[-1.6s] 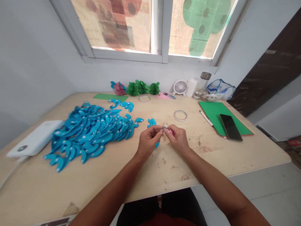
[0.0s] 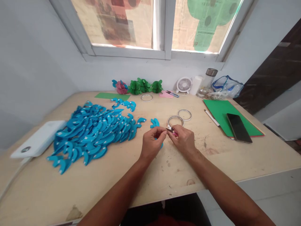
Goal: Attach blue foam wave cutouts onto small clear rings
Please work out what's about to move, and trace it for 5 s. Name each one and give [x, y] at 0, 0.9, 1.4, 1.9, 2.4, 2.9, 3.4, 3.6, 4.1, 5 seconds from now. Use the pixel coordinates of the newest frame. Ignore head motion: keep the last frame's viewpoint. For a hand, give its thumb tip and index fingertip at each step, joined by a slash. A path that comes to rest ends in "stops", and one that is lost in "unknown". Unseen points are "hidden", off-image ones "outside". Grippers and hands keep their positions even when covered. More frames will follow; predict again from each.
pink thread snips: [173, 132] [171, 133] [171, 131] [172, 132] [172, 133] [173, 132] [183, 123] stops
right hand: [168, 131]/[171, 131] [168, 132]/[170, 134] [167, 132]/[171, 133] [168, 132]/[171, 133] [169, 132]/[171, 134] [170, 132]/[171, 131] [178, 124]/[180, 124] [180, 125]/[182, 123] [176, 126]/[173, 127] [171, 131]/[171, 134]

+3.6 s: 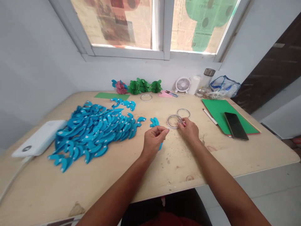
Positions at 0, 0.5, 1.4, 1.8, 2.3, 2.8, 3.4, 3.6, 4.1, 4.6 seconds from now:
left hand: [169, 130]/[167, 133] [169, 132]/[168, 134] [170, 131]/[168, 135] [171, 132]/[168, 135] [170, 132]/[167, 136] [171, 133]/[167, 136] [168, 131]/[167, 131] [167, 129]/[166, 130] [158, 123]/[161, 129] [158, 124]/[163, 129]
right hand: [179, 123]/[181, 122] [175, 125]/[172, 125] [170, 129]/[171, 132] [170, 130]/[170, 132] [170, 130]/[170, 132] [171, 126]/[172, 129] [171, 126]/[171, 128] [171, 126]/[171, 129] stops

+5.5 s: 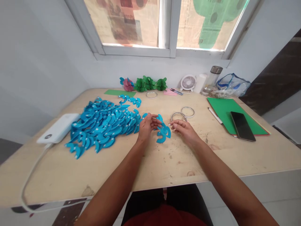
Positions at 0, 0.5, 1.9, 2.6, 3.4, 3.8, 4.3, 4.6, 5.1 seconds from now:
blue foam wave cutout: [166, 131] [166, 135] [171, 124] [172, 124] [172, 121] stops
left hand: [152, 114]/[158, 117] [156, 116]/[161, 118] [161, 119]/[167, 123] [164, 120]/[171, 126] [166, 122]/[171, 125] [167, 122]/[171, 120] [166, 121]/[170, 120] stops
right hand: [173, 125]/[170, 125] [170, 129]/[165, 131] [179, 119]/[174, 121] [179, 119]/[174, 121] [177, 120]/[171, 119] [178, 119]/[170, 120] [179, 119]/[171, 120] [180, 118]/[172, 120] [176, 121]/[173, 122]

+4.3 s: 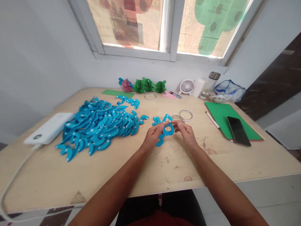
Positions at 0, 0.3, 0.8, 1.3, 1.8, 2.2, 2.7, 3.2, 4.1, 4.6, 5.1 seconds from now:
right hand: [178, 123]/[170, 123] [179, 122]/[171, 123] [175, 125]/[172, 126] [174, 128]/[171, 128] [173, 130]/[170, 130] stops

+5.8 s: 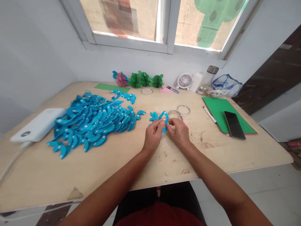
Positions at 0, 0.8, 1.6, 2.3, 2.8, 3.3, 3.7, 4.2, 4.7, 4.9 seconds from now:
blue foam wave cutout: [165, 121] [166, 122] [167, 122] [174, 127] [171, 120] [173, 122] [173, 119] [173, 119] stops
left hand: [164, 122]/[167, 122] [162, 120]/[165, 119] [158, 117]/[165, 121] [169, 124]/[173, 132] [167, 122]/[171, 127] [169, 124]/[171, 129] [168, 123]/[170, 128] [167, 123]/[169, 127] [166, 122]/[169, 126] [165, 121]/[168, 127]
right hand: [169, 125]/[168, 125] [167, 124]/[169, 127] [170, 121]/[169, 125] [177, 116]/[177, 121] [171, 120]/[173, 125] [172, 119]/[175, 126] [175, 118]/[172, 120] [174, 119]/[175, 123] stops

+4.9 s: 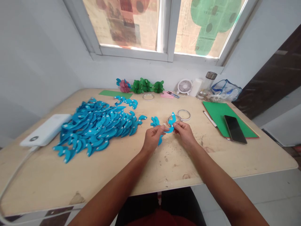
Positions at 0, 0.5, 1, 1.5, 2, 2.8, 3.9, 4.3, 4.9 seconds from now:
right hand: [173, 124]/[173, 128] [172, 124]/[172, 129] [171, 124]/[171, 130] [170, 128]/[170, 128] stops

